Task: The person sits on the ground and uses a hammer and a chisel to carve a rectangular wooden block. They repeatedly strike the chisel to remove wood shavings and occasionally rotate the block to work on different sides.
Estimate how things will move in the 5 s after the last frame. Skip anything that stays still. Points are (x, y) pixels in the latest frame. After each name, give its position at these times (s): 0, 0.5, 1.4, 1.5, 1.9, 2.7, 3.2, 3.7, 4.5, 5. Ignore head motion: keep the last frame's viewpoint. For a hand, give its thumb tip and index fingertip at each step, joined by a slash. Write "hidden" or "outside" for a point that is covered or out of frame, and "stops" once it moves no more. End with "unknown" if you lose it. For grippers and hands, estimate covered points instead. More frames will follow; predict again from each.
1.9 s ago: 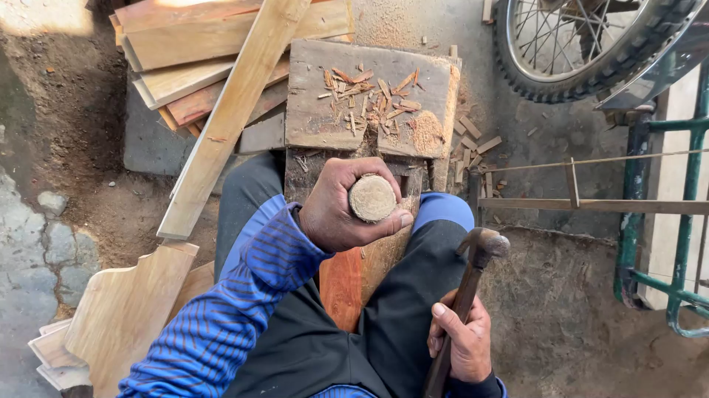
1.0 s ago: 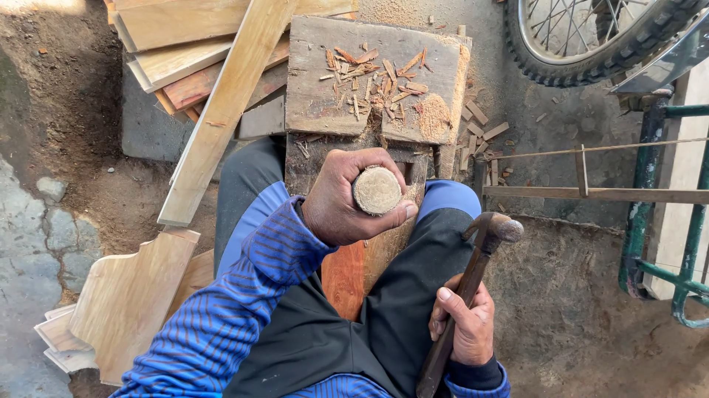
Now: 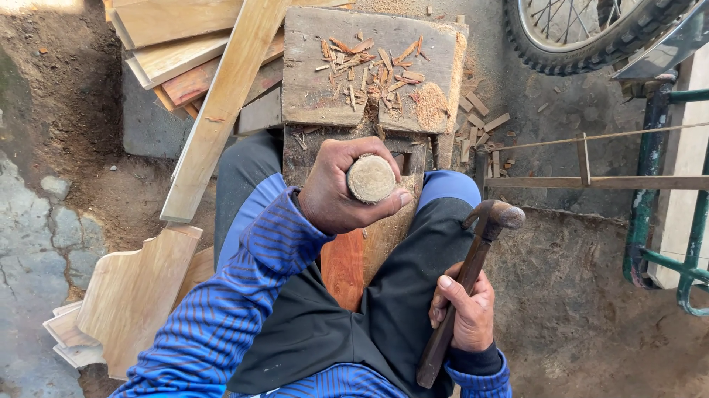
claw hammer with dark handle: (473, 263) (470, 257) (410, 246) (410, 244) (407, 239) (409, 241) (408, 235) (415, 246) (489, 274) (483, 271)
chisel with round wooden handle: (371, 179) (374, 192) (368, 195) (368, 192) (366, 187) (362, 185) (356, 187) (350, 189) (366, 177) (361, 176)
left hand: (406, 198)/(393, 185) (406, 207)/(394, 193) (396, 222)/(392, 193) (392, 224)/(389, 193) (394, 222)/(389, 189) (393, 222)/(388, 188) (388, 216)/(400, 182) (375, 221)/(368, 194) (393, 200)/(381, 188) (389, 200)/(375, 188)
right hand: (444, 278)/(450, 274) (442, 274)/(449, 271) (410, 293)/(419, 244) (410, 289)/(420, 241) (410, 284)/(420, 233) (413, 287)/(423, 234) (411, 282)/(420, 221) (409, 296)/(423, 245) (471, 314)/(511, 267) (466, 313)/(505, 264)

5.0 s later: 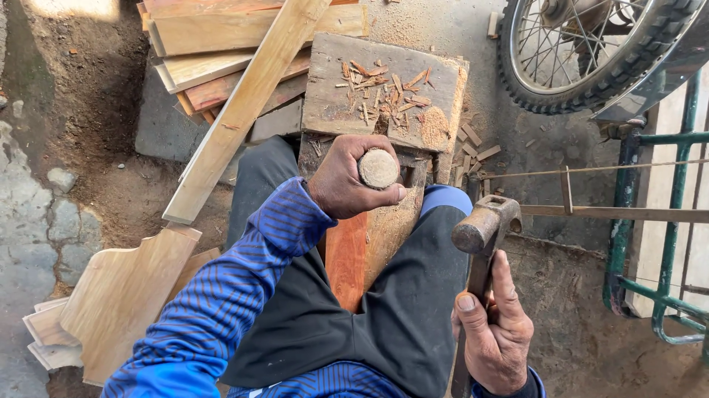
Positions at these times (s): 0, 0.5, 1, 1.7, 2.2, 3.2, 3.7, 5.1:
claw hammer with dark handle: (481, 263) (481, 263) (484, 262) (485, 263) (484, 263) (478, 256) (444, 235) (538, 254)
chisel with round wooden handle: (379, 169) (377, 170) (378, 169) (378, 170) (379, 171) (362, 178) (366, 179) (367, 187)
left hand: (402, 192)/(390, 180) (400, 192)/(391, 179) (401, 191)/(391, 178) (401, 193)/(389, 177) (402, 194)/(391, 178) (387, 198)/(378, 183) (388, 200)/(380, 182) (384, 213)/(377, 193)
right hand: (465, 302)/(501, 257) (466, 302)/(502, 256) (466, 302)/(505, 255) (468, 299)/(506, 253) (468, 301)/(506, 255) (464, 293)/(503, 243) (431, 283)/(461, 227) (411, 274)/(424, 224)

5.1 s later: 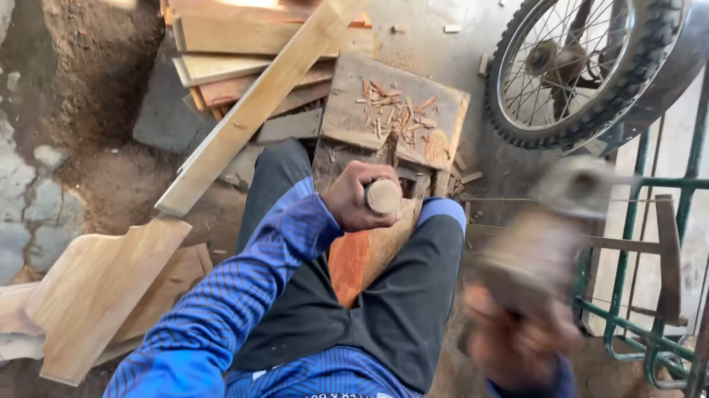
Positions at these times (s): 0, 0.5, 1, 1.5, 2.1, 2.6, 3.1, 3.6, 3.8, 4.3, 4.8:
claw hammer with dark handle: (537, 260) (450, 257) (477, 274) (475, 274) (474, 273) (465, 232) (396, 220) (471, 255) (474, 264) (473, 266) (478, 271)
chisel with round wooden handle: (382, 197) (358, 176) (392, 177) (387, 177) (388, 180) (382, 192) (354, 173) (322, 151) (356, 173) (376, 187) (379, 194)
left hand: (396, 222)/(390, 203) (383, 208)/(376, 187) (409, 199)/(400, 184) (406, 200)/(394, 185) (408, 201)/(395, 187) (399, 211)/(394, 193) (387, 220)/(405, 186) (359, 170)/(348, 155) (386, 192)/(377, 177) (404, 204)/(394, 191) (406, 211)/(396, 197)
right hand: (426, 275)/(439, 231) (438, 297)/(466, 256) (458, 305)/(498, 266) (458, 301)/(495, 262) (456, 301)/(495, 261) (452, 271)/(486, 227) (404, 261)/(407, 217) (459, 289)/(488, 252) (461, 296)/(491, 264) (461, 293)/(490, 261) (465, 297)/(497, 264)

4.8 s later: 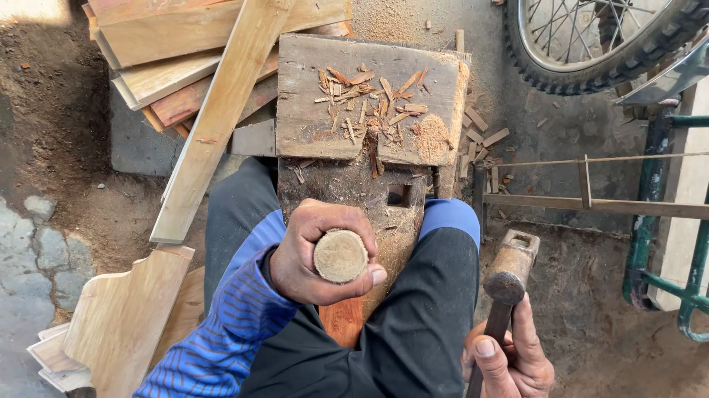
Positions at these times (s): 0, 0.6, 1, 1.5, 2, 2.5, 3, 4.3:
claw hammer with dark handle: (500, 308) (496, 313) (489, 312) (416, 280) (405, 273) (415, 287) (525, 311) (496, 283)
chisel with round wooden handle: (340, 256) (375, 259) (377, 259) (366, 247) (359, 240) (360, 247) (344, 206) (371, 207)
left hand: (380, 276)/(365, 257) (405, 278)/(395, 260) (406, 276)/(397, 259) (394, 286)/(393, 249) (381, 280)/(389, 247) (386, 273)/(397, 231) (384, 230)/(368, 208) (404, 231)/(389, 214)
right hand: (482, 344)/(525, 300) (480, 347)/(520, 300) (475, 349)/(514, 302) (428, 340)/(435, 283) (419, 326)/(421, 273) (431, 345)/(438, 292) (508, 355)/(554, 304) (486, 324)/(520, 273)

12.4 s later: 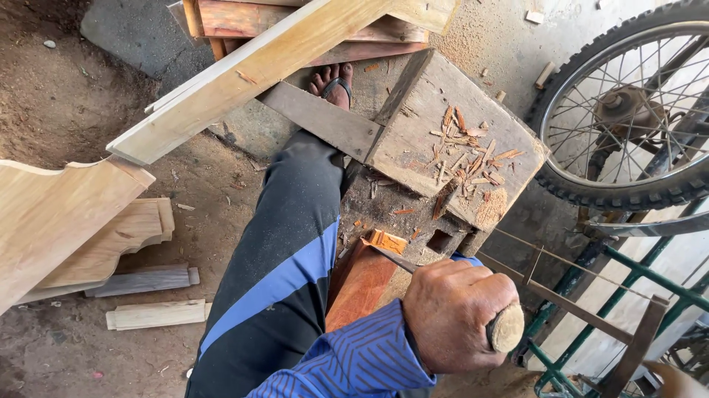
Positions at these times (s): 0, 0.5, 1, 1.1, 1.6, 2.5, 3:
claw hammer with dark handle: hidden hidden (582, 361) (497, 332) (449, 381) (462, 369) (515, 340)
chisel with round wooden handle: (460, 298) (451, 298) (440, 289) (436, 289) (435, 264) (450, 280) (449, 285)
left hand: (513, 328)/(495, 310) (501, 332)/(483, 315) (486, 321)/(473, 305) (483, 310)/(473, 292) (481, 276)/(459, 255) (483, 284)/(472, 272) (478, 289)/(469, 280)

